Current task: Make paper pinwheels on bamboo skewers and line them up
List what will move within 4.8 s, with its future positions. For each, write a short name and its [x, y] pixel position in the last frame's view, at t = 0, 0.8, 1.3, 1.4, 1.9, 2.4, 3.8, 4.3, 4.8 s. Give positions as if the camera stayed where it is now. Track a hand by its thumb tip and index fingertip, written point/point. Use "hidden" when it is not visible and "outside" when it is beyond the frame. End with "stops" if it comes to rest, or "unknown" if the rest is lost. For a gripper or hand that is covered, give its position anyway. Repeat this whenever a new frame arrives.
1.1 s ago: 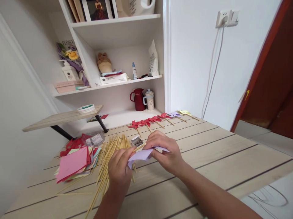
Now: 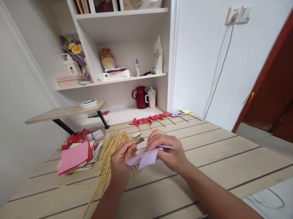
bamboo skewer: [136, 142] [141, 145] stops
left hand: [136, 147]/[137, 143] [136, 151]/[142, 147] [136, 152]/[142, 146] [135, 153]/[142, 147] [136, 151]/[142, 147] [134, 152]/[141, 147] [133, 153]/[140, 146] [136, 152]/[141, 146] [135, 152]/[140, 146]

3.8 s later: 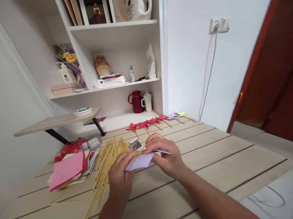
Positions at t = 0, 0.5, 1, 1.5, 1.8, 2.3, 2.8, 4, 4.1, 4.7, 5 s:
purple paper pinwheel: [143, 160] [143, 160] [143, 160] [143, 160] [143, 160] [143, 160] [143, 159] [143, 162] [142, 162] [142, 153] [141, 167]
bamboo skewer: [138, 153] [138, 153] [138, 153] [138, 153] [138, 153] [138, 153] [138, 153] [135, 151] [132, 149] [132, 149] [133, 151]
left hand: [129, 162]/[136, 153] [132, 160]/[138, 153] [131, 160]/[136, 154] [130, 161]/[137, 154] [131, 160]/[138, 155] [131, 161]/[137, 154] [131, 161]/[137, 155] [134, 158]/[137, 151] [133, 153]/[137, 149] stops
right hand: [146, 153]/[144, 154] [145, 153]/[144, 156] [145, 154]/[143, 156] [145, 154]/[143, 156] [145, 154]/[143, 156] [145, 155]/[144, 156] [145, 153]/[143, 155] [145, 154]/[143, 156] [146, 155]/[144, 157] [143, 152]/[143, 152] [142, 159]/[141, 161]

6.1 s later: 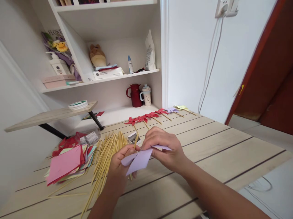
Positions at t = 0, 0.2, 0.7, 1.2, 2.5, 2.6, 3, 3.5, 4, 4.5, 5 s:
purple paper pinwheel: [142, 158] [142, 155] [141, 155] [142, 153] [142, 154] [142, 154] [139, 155] [143, 166] [141, 147] [145, 151] [146, 153]
bamboo skewer: [136, 144] [137, 145] [137, 146] [138, 145] [138, 146] [138, 146] [137, 149] [136, 156] [136, 152] [136, 149] [135, 149]
left hand: [134, 148]/[140, 152] [137, 151]/[141, 154] [136, 151]/[141, 153] [136, 153]/[142, 154] [137, 154]/[141, 150] [136, 154]/[141, 150] [129, 159]/[139, 155] [131, 163]/[139, 155] [135, 151]/[139, 144] [125, 156]/[132, 149] [126, 153]/[130, 144]
right hand: [144, 150]/[142, 152] [145, 148]/[143, 148] [144, 147]/[142, 149] [145, 146]/[142, 148] [145, 147]/[141, 149] [145, 146]/[141, 148] [143, 149]/[146, 150] [146, 156]/[143, 157] [143, 142]/[144, 141] [151, 143]/[149, 144] [152, 144]/[149, 145]

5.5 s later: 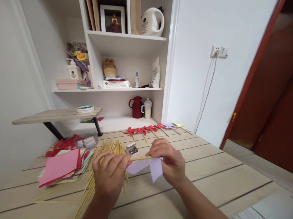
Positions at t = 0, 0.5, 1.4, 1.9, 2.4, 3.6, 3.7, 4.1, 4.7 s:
purple paper pinwheel: [148, 166] [149, 163] [143, 150] [132, 140] [116, 136] [124, 136] [127, 134] [122, 136] [116, 134]
bamboo skewer: [137, 159] [139, 158] [137, 160] [129, 154] [118, 150] [129, 153] [131, 152] [128, 152] [126, 153]
left hand: [127, 160]/[132, 157] [127, 160]/[132, 157] [137, 161]/[139, 169] [132, 155]/[134, 159] [121, 150]/[124, 151] [132, 154]/[134, 155] [133, 155]/[135, 154] [131, 155]/[131, 156] [128, 153]/[128, 152]
right hand: [152, 157]/[152, 157] [153, 156]/[152, 157] [150, 143]/[151, 128] [167, 131]/[161, 130] [128, 164]/[128, 163] [128, 165]/[132, 167] [129, 163]/[133, 165] [129, 161]/[131, 164] [129, 164]/[132, 164]

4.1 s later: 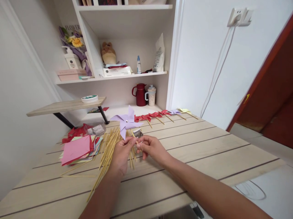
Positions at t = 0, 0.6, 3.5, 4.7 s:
purple paper pinwheel: [127, 122] [122, 121] [182, 104] [180, 108]
bamboo skewer: [134, 136] [132, 136] [190, 111] [187, 110]
right hand: [136, 143]/[138, 146] [136, 146]/[139, 146] [195, 114]/[193, 116] [190, 111]/[187, 110]

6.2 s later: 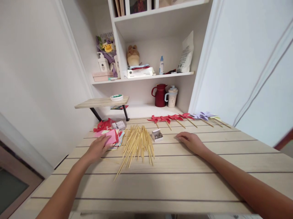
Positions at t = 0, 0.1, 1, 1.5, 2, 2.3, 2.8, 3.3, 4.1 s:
left hand: [110, 144]/[110, 138] [110, 143]/[110, 138] [106, 139]/[109, 139] [105, 139]/[106, 138] [106, 139]/[108, 139] [115, 138]/[114, 134] [100, 137]/[107, 133] [106, 143]/[107, 137] [106, 143]/[108, 139]

